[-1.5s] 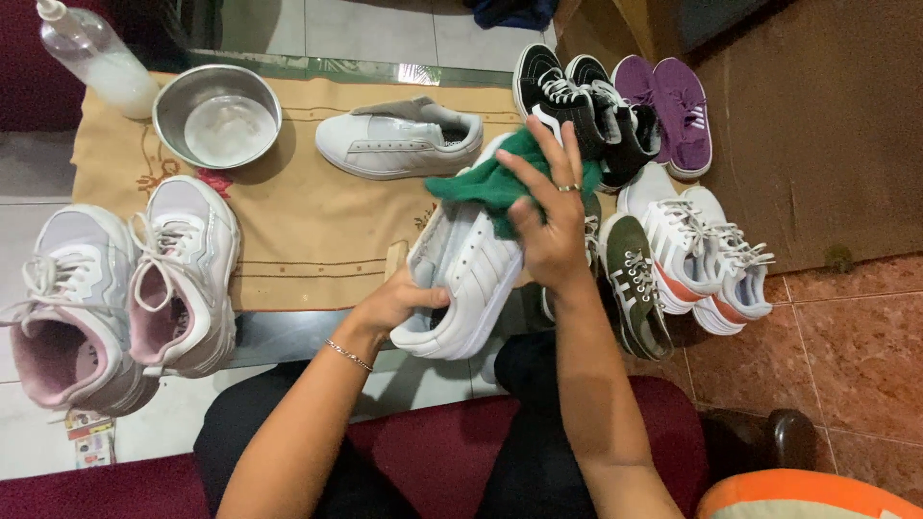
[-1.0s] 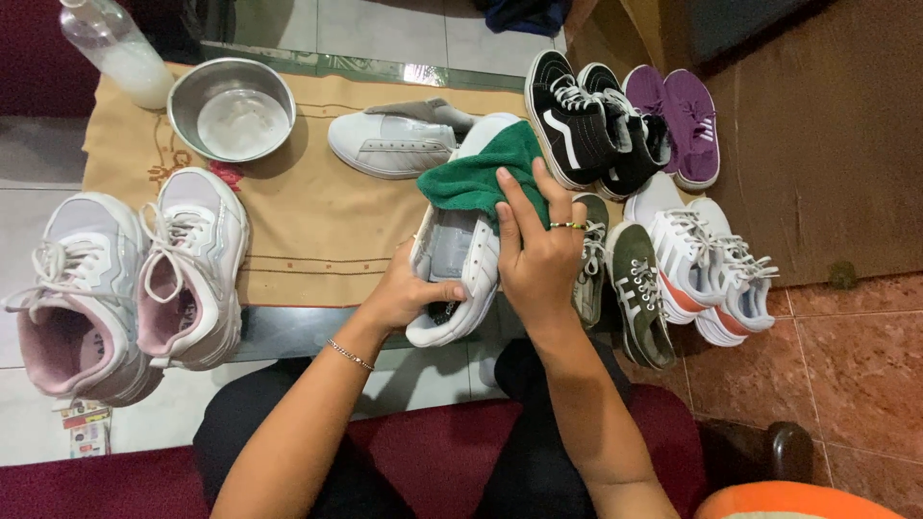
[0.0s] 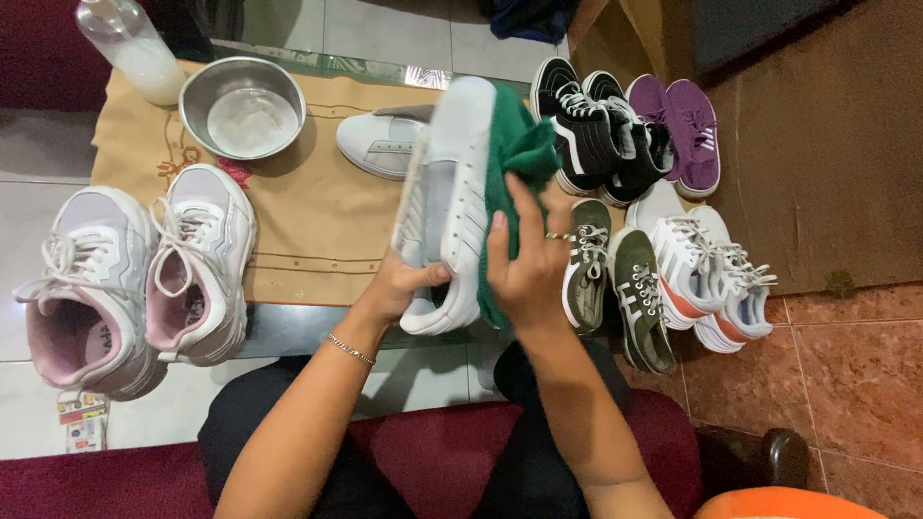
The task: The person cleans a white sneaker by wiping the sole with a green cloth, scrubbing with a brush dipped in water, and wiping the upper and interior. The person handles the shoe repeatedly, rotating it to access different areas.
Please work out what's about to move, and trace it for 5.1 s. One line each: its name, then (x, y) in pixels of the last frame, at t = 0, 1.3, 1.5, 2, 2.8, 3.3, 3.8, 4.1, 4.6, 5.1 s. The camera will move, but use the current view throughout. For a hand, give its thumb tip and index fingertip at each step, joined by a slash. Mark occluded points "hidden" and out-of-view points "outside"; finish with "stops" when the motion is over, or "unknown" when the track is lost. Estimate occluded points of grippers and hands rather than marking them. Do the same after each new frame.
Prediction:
white laceless sneaker: (447, 209) (326, 141) (363, 151) (431, 171) (432, 176) (404, 161) (462, 154) (501, 49) (413, 86) (439, 237)
green cloth: (516, 166) (452, 336) (549, 217) (543, 182) stops
left hand: (462, 275)/(462, 225) (352, 200)/(353, 176) (364, 212)/(377, 178) (453, 247)/(389, 159) (453, 215)/(405, 166) (403, 211)/(362, 173) (465, 235)/(425, 180) (465, 237)/(459, 216) (325, 155)/(387, 154) (402, 240)/(429, 175)
right hand: (492, 223)/(507, 179) (451, 290)/(445, 288) (568, 197)/(561, 191) (446, 250)/(479, 177) (496, 208)/(498, 176) (436, 278)/(459, 259) (469, 240)/(489, 253) (535, 132)/(548, 129) (473, 168)/(484, 171) (509, 211)/(494, 206)

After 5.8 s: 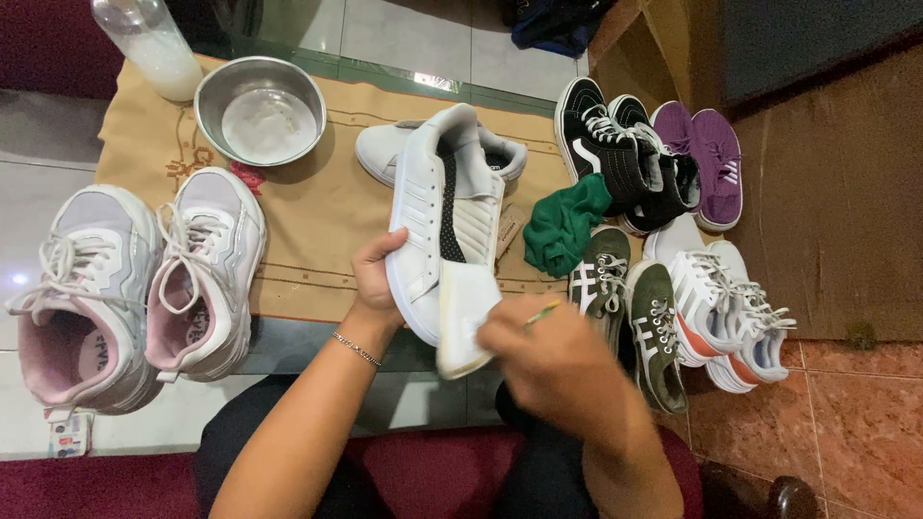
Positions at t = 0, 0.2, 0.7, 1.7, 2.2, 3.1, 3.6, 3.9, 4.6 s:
white laceless sneaker: (447, 231) (435, 234) (423, 217) (397, 201) (457, 244) (440, 235) (460, 281) (468, 288) (460, 289)
wooden brush with black bristles: (506, 236) (506, 236) (506, 236) (501, 241) (521, 258) (493, 251) (513, 233) (520, 227) (512, 225)
left hand: (402, 237)/(421, 207) (388, 225)/(413, 211) (368, 240)/(402, 210) (342, 198)/(375, 171) (420, 222)/(435, 187) (416, 225)/(428, 196) (435, 225)/(466, 228) (452, 232)/(482, 246) (439, 233)/(464, 234)
right hand: (490, 341)/(484, 345) (434, 390)/(438, 363) (642, 320)/(647, 284) (487, 257)/(506, 216) (547, 301)/(552, 210) (509, 265)/(501, 222) (494, 281)/(533, 249) (488, 269)/(540, 255) (475, 277)/(532, 256)

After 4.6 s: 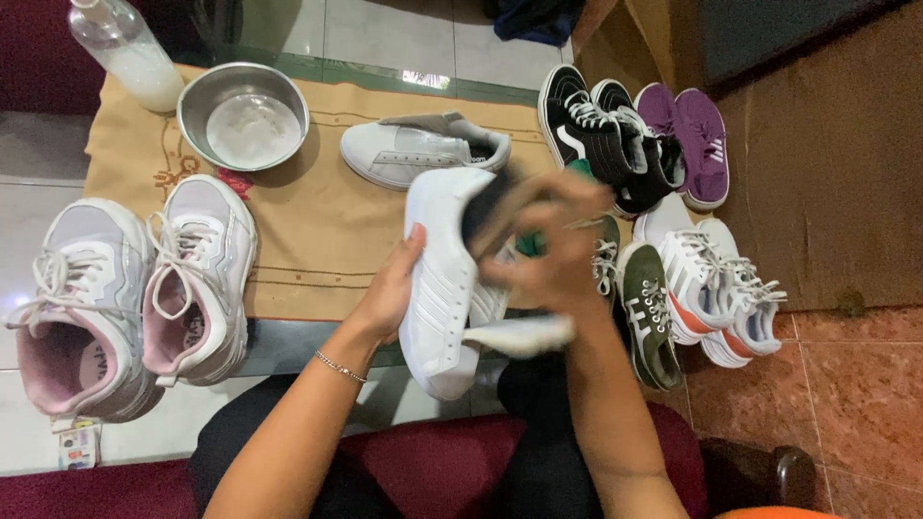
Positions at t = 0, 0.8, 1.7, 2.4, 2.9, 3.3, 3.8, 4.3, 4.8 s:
wooden brush with black bristles: (493, 213) (480, 226) (513, 194) (496, 208) (506, 200) (473, 268) (457, 290) (474, 233) (522, 187)
left hand: (425, 227)/(451, 226) (418, 225)/(441, 218) (420, 233)/(427, 204) (428, 219)/(459, 219) (437, 222)/(475, 228) (428, 217)/(462, 255) (415, 219)/(463, 249) (415, 223)/(456, 235) (412, 227)/(451, 237)
right hand: (462, 267)/(515, 242) (450, 273)/(503, 249) (480, 241)/(533, 236) (464, 250)/(533, 250) (475, 252)/(536, 248) (474, 317)/(529, 274) (455, 323)/(506, 293) (457, 274)/(506, 253) (479, 232)/(536, 231)

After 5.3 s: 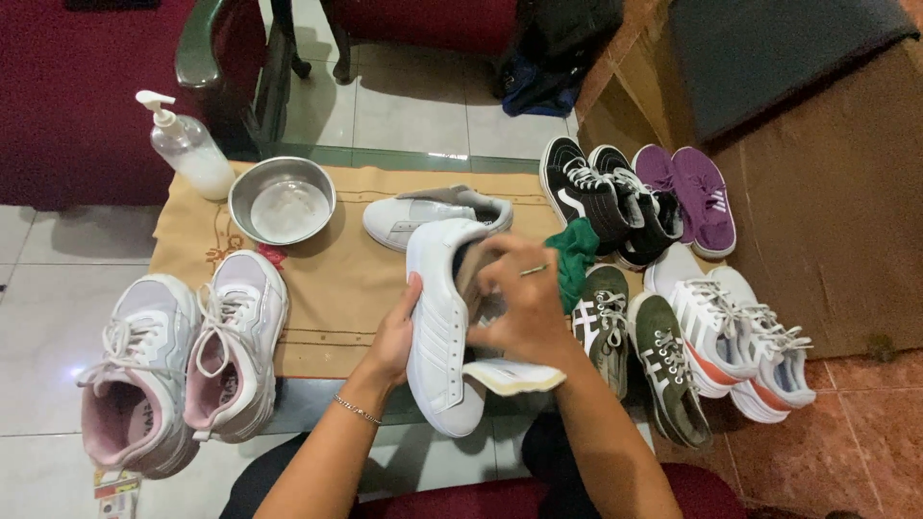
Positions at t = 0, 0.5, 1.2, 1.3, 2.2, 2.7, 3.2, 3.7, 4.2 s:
white laceless sneaker: (447, 324) (459, 317) (415, 276) (383, 258) (453, 287) (443, 287) (426, 278) (444, 247) (462, 280)
wooden brush with black bristles: (473, 274) (495, 270) (565, 266) (544, 310) hidden hidden hidden (497, 310) (497, 310)
left hand: (427, 277)/(462, 282) (434, 282)/(454, 270) (363, 262)/(387, 230) (334, 266)/(347, 231) (483, 336)/(439, 265) (490, 329)/(449, 277) (467, 317)/(482, 352) (387, 277)/(337, 227) (416, 282)/(411, 258)
right hand: (451, 317)/(497, 293) (474, 304)/(526, 282) (545, 292)/(582, 264) (536, 321)/(558, 290) (531, 262)/(515, 252) (497, 314)/(489, 274) (509, 382)/(500, 316) (533, 290)/(534, 290) (527, 302)/(516, 285)

